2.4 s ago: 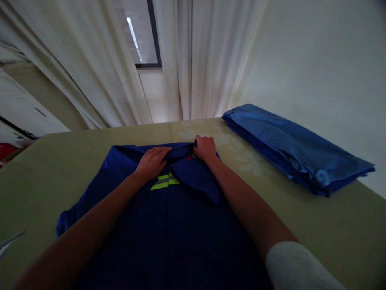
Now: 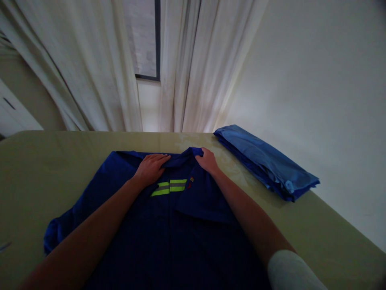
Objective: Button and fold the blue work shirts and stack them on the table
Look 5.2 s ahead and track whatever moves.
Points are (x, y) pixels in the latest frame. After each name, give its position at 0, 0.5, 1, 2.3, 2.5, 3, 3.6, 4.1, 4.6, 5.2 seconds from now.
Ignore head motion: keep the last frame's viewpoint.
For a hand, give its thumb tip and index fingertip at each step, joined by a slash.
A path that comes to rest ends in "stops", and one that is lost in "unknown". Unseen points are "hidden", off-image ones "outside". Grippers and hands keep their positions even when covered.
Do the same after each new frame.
dark blue work shirt with reflective stripe: (168, 224) (166, 225) (165, 225) (162, 277) (159, 282) (193, 256) (194, 265) (194, 285) (194, 283) (193, 168)
left hand: (163, 166)/(171, 157) (153, 171)/(169, 161) (167, 177)/(173, 171) (114, 201)/(103, 182) (99, 219)/(95, 199) (133, 221)/(135, 194) (73, 273)/(74, 261) outside outside (112, 137)/(97, 119)
right hand: (199, 156)/(198, 152) (207, 157)/(202, 156) (193, 153)/(195, 154) (216, 187)/(220, 177) (236, 221)/(239, 202) (248, 195)/(245, 183) (261, 261)/(249, 229) (276, 284)/(264, 245) outside (252, 134)/(259, 125)

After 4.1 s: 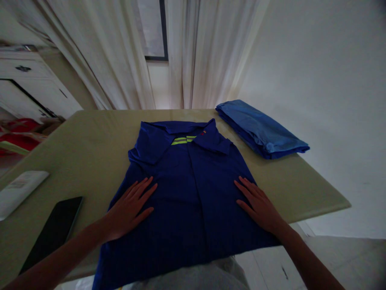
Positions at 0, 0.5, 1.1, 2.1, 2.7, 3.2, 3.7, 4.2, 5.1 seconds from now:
dark blue work shirt with reflective stripe: (184, 192) (183, 189) (186, 129) (184, 173) (185, 161) (182, 170) (181, 169) (186, 172) (180, 177)
left hand: (152, 212)/(159, 188) (123, 251)/(145, 234) (132, 106)/(122, 95) (125, 169)/(121, 177) (135, 137)/(131, 139) unknown
right hand: (238, 201)/(235, 181) (271, 236)/(259, 225) (235, 102)/(244, 94) (242, 168)/(243, 163) (231, 138)/(232, 138) (220, 160)/(222, 149) (207, 154)/(208, 142) (176, 160)/(178, 144) (231, 164)/(239, 156)

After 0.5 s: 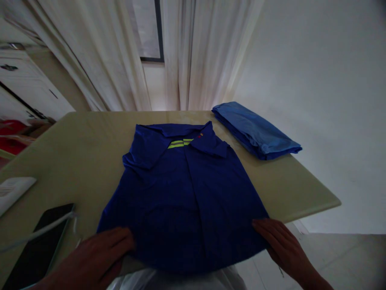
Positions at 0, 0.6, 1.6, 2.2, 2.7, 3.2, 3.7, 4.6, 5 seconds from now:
dark blue work shirt with reflective stripe: (180, 192) (182, 131) (180, 175) (182, 163) (179, 172) (177, 171) (183, 174) (177, 179) (174, 181)
left hand: (117, 259)/(141, 240) (126, 108)/(116, 96) (119, 173)/(115, 181) (129, 139)/(126, 141) unknown
right hand: (267, 236)/(255, 226) (230, 104)/(239, 96) (238, 169)/(239, 164) (227, 139)/(228, 139) (216, 161)/(219, 150) (204, 156)/(205, 144) (173, 162)/(174, 146) (227, 165)/(235, 157) (218, 149)/(219, 150)

